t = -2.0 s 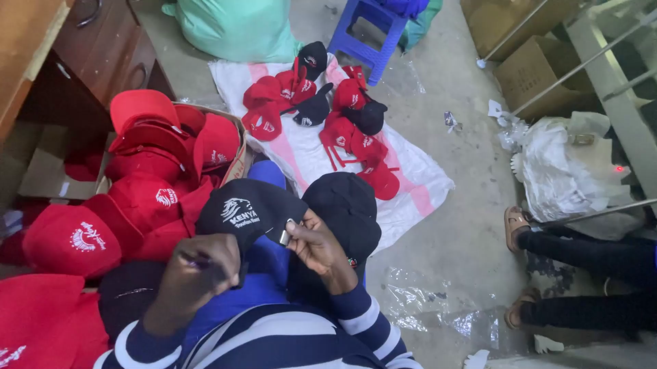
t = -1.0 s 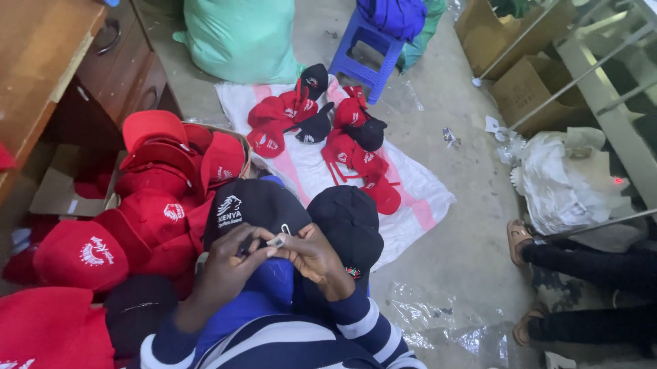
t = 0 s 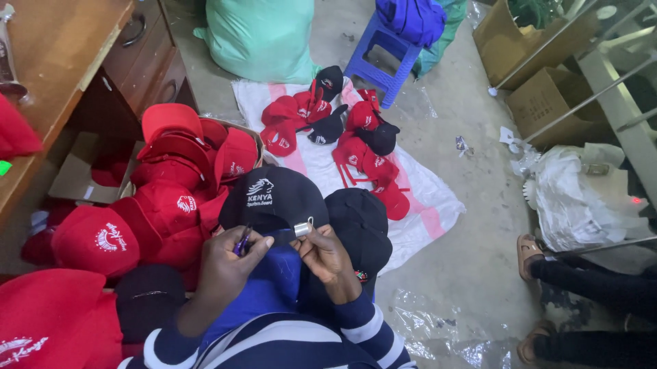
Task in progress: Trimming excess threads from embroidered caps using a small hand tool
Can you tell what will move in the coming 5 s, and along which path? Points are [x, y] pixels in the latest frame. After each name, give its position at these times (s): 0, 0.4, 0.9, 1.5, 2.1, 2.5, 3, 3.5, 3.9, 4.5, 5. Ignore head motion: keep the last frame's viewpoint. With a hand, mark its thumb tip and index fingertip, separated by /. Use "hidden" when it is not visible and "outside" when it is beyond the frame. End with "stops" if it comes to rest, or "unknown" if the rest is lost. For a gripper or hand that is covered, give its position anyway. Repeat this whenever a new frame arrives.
black cap with white Kenya logo: [274, 202] [274, 202] [275, 203] [274, 203] [276, 202] [273, 204] [267, 211] [263, 217] [271, 212] [279, 205] [276, 203]
purple thread snips: [242, 242] [245, 243] [259, 242] [259, 254] [255, 240] [260, 244] [265, 255] [263, 255] [244, 252] [248, 249] [251, 252]
left hand: [270, 240]/[261, 252] [271, 240]/[260, 253] [276, 241]/[270, 240] [279, 244]/[279, 247] [278, 246]/[277, 247] [281, 251]/[279, 250] [285, 256]/[283, 244] [284, 256]/[277, 262] [263, 246]/[257, 258] [278, 248]/[256, 259] [262, 245]/[251, 253]
right hand: [304, 227]/[305, 237] [301, 231]/[300, 237] [293, 236]/[295, 241] [287, 236]/[295, 237] [296, 231]/[303, 237] [295, 235]/[302, 238] [280, 247]/[281, 227] [266, 260]/[271, 251] [283, 258]/[276, 221] [283, 247]/[294, 199] [278, 251]/[279, 231]

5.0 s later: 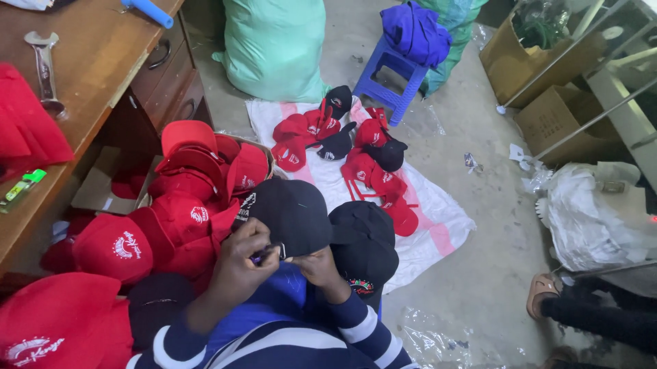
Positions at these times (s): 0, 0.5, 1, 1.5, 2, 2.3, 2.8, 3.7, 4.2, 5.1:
black cap with white Kenya logo: [285, 213] [286, 214] [281, 232] [288, 246] [293, 279] [286, 241] [127, 172] stops
black cap with white Kenya logo: [362, 246] [362, 246] [362, 246] [362, 246] [362, 246] [362, 246] [362, 246] [356, 263] [342, 261] [322, 262]
purple thread snips: [261, 254] [260, 250] [252, 235] [256, 239] [242, 222] [223, 219] [191, 255] [307, 220] [302, 236] [292, 242]
left hand: [271, 248]/[260, 255] [281, 250]/[277, 242] [273, 243]/[272, 216] [274, 240]/[274, 237] [255, 220]/[257, 196] [235, 215]/[232, 216] [188, 239]/[192, 236] [319, 221]/[324, 221] [313, 233]/[327, 229] [303, 235]/[314, 222]
right hand: [286, 257]/[288, 237] [301, 240]/[319, 243] [289, 248]/[289, 231] [299, 249]/[297, 252] [349, 249]/[339, 247] [355, 217]/[352, 206] [404, 245]/[398, 243] [403, 252]/[388, 271] [349, 268]/[340, 248] [376, 242]/[336, 241]

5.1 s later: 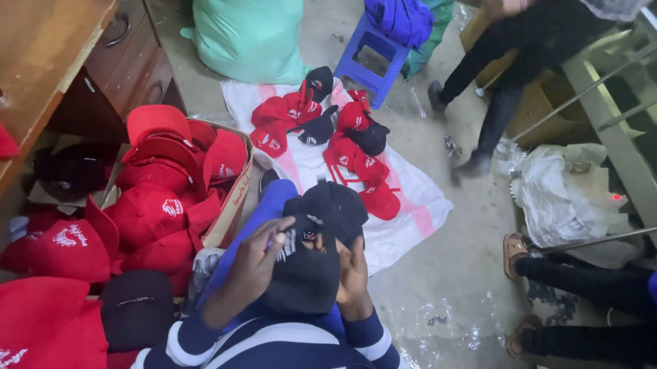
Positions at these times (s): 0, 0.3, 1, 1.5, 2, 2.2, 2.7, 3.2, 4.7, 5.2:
black cap with white Kenya logo: [303, 261] [311, 273] [316, 270] [317, 254] [305, 254] [305, 254] [298, 251] [290, 257] [311, 247] [308, 248]
purple thread snips: [270, 242] [292, 268] [304, 266] [272, 271] [286, 266] [290, 268] [286, 265] [288, 262] [295, 261] [295, 259]
left hand: [282, 235]/[293, 220] [299, 265]/[313, 250] [295, 292]/[321, 289] [289, 272]/[282, 233] [291, 269]/[286, 245] [292, 273]/[288, 249] [295, 269]/[296, 252] [293, 265]/[293, 247] [302, 262]/[301, 245] [299, 261]/[299, 244]
right hand: [357, 237]/[317, 238] [312, 255]/[303, 246] [309, 254]/[325, 259] [302, 257]/[305, 238] [313, 254]/[321, 231] [314, 254]/[316, 231] [318, 253]/[311, 234] [325, 252]/[323, 226] stops

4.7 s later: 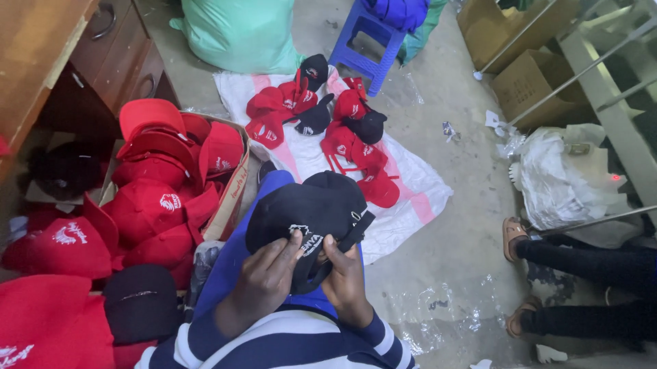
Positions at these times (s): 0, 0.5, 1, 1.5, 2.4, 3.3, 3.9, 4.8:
purple thread snips: [294, 249] [293, 248] [295, 247] [297, 262] stops
left hand: [301, 251]/[299, 234] [298, 249]/[297, 232] [295, 252]/[300, 232] [297, 268]/[299, 247] [297, 271]/[297, 247] stops
right hand: [326, 236]/[324, 214] [327, 237]/[324, 213] [327, 234]/[324, 220] [337, 222]/[334, 222] [336, 224]/[335, 223] [337, 223]/[335, 220] [336, 224]/[332, 230] [338, 224]/[334, 234]

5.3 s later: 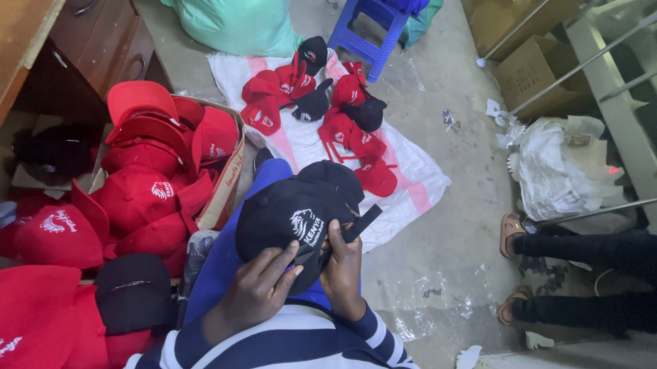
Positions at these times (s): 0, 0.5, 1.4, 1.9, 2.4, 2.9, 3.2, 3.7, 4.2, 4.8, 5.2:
black cap with white Kenya logo: [293, 231] [292, 231] [288, 237] [286, 239] [284, 238] [284, 240] [280, 239] [262, 231] [253, 207] [277, 208] [285, 224]
purple thread snips: [296, 260] [294, 259] [283, 255] [291, 258] [289, 256] [290, 257] [280, 267] [274, 274] [241, 256] [255, 266] [268, 252]
left hand: [299, 268]/[295, 243] [300, 265]/[296, 243] [285, 261]/[289, 243] [289, 264]/[293, 242] [286, 260]/[297, 246] [275, 262]/[299, 248] [292, 271]/[295, 245] [310, 287]/[304, 278] [272, 259]/[269, 264] [287, 260]/[276, 251] [297, 258]/[294, 247]
right hand: [334, 220]/[329, 227] [330, 221]/[328, 226] [325, 224]/[317, 225] [323, 229]/[323, 246] [318, 229]/[317, 249] [318, 232]/[316, 249] [306, 234]/[304, 246] [314, 271]/[301, 218] [296, 212]/[283, 189] [301, 252]/[312, 210] [299, 241]/[296, 235]

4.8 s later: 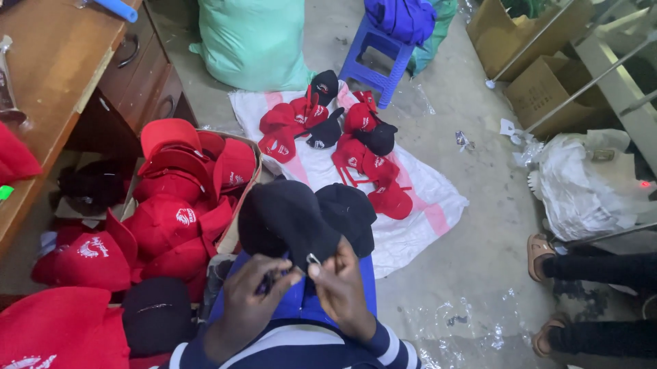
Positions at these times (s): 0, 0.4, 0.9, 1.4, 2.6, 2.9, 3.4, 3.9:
black cap with white Kenya logo: [287, 225] [296, 241] [297, 239] [293, 230] [292, 232] [296, 227] stops
purple thread snips: [267, 281] [280, 267] [278, 249] [276, 259] [283, 258] [280, 261] [279, 260] [265, 259]
left hand: [297, 275]/[287, 266] [307, 273]/[304, 263] [287, 265]/[308, 244] [297, 256]/[286, 271] [304, 264]/[290, 275] [304, 263]/[301, 246] [303, 269]/[298, 267] [284, 263]/[289, 260]
right hand: [310, 267]/[321, 228] [309, 259]/[306, 252] [320, 260]/[319, 245] [317, 252]/[317, 260] [313, 267]/[320, 254] [306, 256]/[309, 249] [294, 265]/[327, 277] [312, 269]/[313, 243]

